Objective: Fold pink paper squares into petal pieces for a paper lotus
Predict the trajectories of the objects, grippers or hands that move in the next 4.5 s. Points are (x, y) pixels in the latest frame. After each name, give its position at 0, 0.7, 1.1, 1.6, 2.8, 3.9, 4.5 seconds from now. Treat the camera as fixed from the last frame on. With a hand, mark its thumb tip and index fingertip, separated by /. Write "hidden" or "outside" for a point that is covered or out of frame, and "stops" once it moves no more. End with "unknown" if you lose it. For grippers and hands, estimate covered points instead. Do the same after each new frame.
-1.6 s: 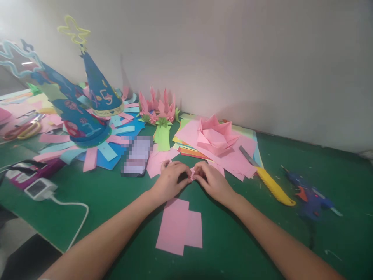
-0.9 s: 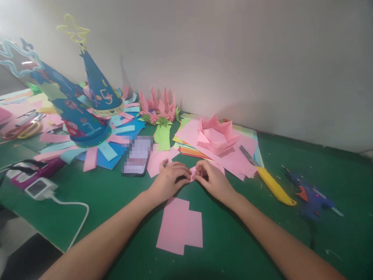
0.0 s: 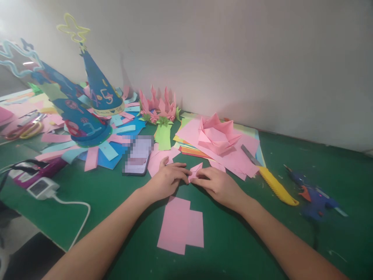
folded pink paper petal: (194, 173) (194, 173) (194, 173) (194, 173) (195, 174) (195, 177) (197, 182)
left hand: (175, 178)/(188, 186) (185, 178)/(191, 180) (187, 179)/(192, 181) (183, 180)/(192, 180) (188, 179)/(193, 179) (189, 180)/(196, 184) (184, 181)/(193, 186)
right hand: (198, 183)/(190, 181) (197, 185)/(189, 183) (198, 186)/(188, 183) (200, 187)/(188, 184) (198, 185)/(188, 186) (197, 176)/(191, 169) (197, 177)/(198, 181)

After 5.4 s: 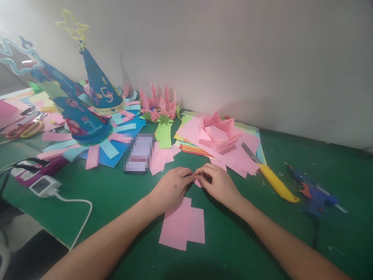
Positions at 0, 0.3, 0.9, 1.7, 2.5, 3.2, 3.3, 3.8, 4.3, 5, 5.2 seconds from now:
left hand: (186, 180)/(196, 183) (186, 179)/(196, 181) (186, 179)/(191, 182) (186, 176)/(188, 179) (189, 178)/(192, 179) (184, 174)/(186, 177) stops
right hand: (200, 175)/(197, 179) (202, 177)/(198, 181) (200, 178)/(199, 184) (196, 178)/(200, 185) stops

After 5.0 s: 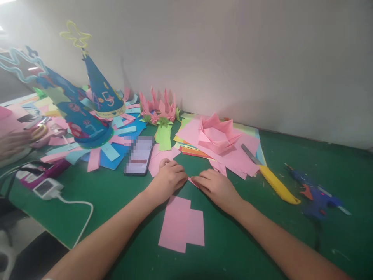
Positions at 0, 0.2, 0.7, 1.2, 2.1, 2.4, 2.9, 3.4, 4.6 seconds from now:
left hand: (188, 177)/(186, 181) (188, 176)/(185, 182) (184, 176)/(183, 182) (189, 179)/(188, 183) (189, 179)/(185, 186) (192, 178)/(188, 183) (189, 181)/(192, 186) stops
right hand: (196, 181)/(192, 181) (196, 181)/(192, 181) (195, 180)/(193, 182) (197, 180)/(193, 181) (202, 180)/(203, 186) (201, 180)/(203, 186) (203, 180)/(203, 186) (206, 179)/(206, 187) (200, 180)/(199, 185)

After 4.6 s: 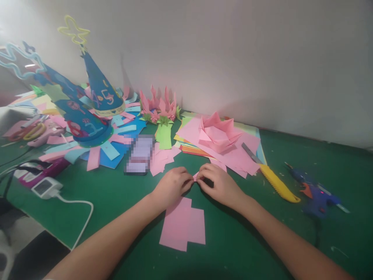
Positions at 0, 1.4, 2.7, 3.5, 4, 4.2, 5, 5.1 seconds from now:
folded pink paper petal: (196, 178) (194, 178) (193, 179) (192, 180) (193, 175) (193, 176) (197, 185) (196, 185)
left hand: (192, 180)/(192, 184) (189, 176)/(191, 180) (190, 179)/(191, 181) (191, 179)/(187, 180) (193, 172)/(191, 171) (196, 172)/(191, 171) (194, 168)/(188, 174) (194, 168)/(187, 174)
right hand: (200, 179)/(200, 184) (197, 176)/(198, 180) (197, 177)/(198, 180) (193, 176)/(196, 180) (194, 174)/(196, 182) (195, 174)/(198, 182) (193, 177)/(199, 189) (192, 178)/(198, 188)

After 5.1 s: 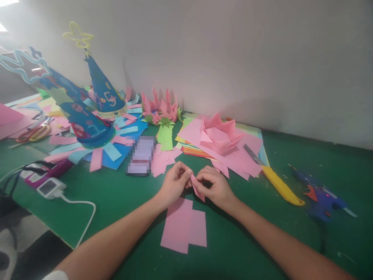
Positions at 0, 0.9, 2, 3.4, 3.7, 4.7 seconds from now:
folded pink paper petal: (197, 187) (199, 178) (198, 173) (210, 162) stops
pink paper sheet: (178, 225) (178, 225) (178, 225) (178, 225) (178, 225) (176, 234)
left hand: (195, 170)/(187, 175) (200, 176)/(194, 187) (188, 164)/(184, 166) (184, 173)/(190, 174) (184, 173)/(190, 174) (186, 171)/(189, 168)
right hand: (193, 180)/(199, 189) (199, 171)/(199, 179) (198, 179)/(200, 171) (204, 172)/(204, 167) (208, 169)/(206, 166) (188, 234)/(178, 218)

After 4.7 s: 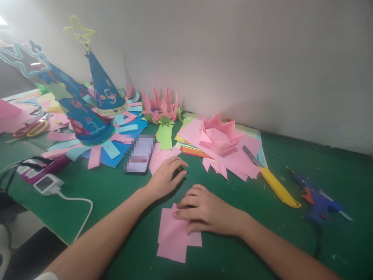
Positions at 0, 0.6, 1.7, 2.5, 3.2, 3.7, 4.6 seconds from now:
pink paper sheet: (173, 233) (189, 175) (187, 177) (193, 182) stops
left hand: (184, 171)/(188, 168) (184, 163)/(186, 161) (195, 181)/(194, 175) (195, 180)/(188, 170) (195, 178)/(188, 176) (193, 178)/(192, 178) (192, 178)/(197, 175)
right hand: (186, 234)/(175, 217) (199, 178)/(195, 167) (198, 178)/(199, 179) (196, 179)/(196, 181) (196, 176)/(201, 180) (196, 174)/(202, 181) (201, 168)/(203, 182)

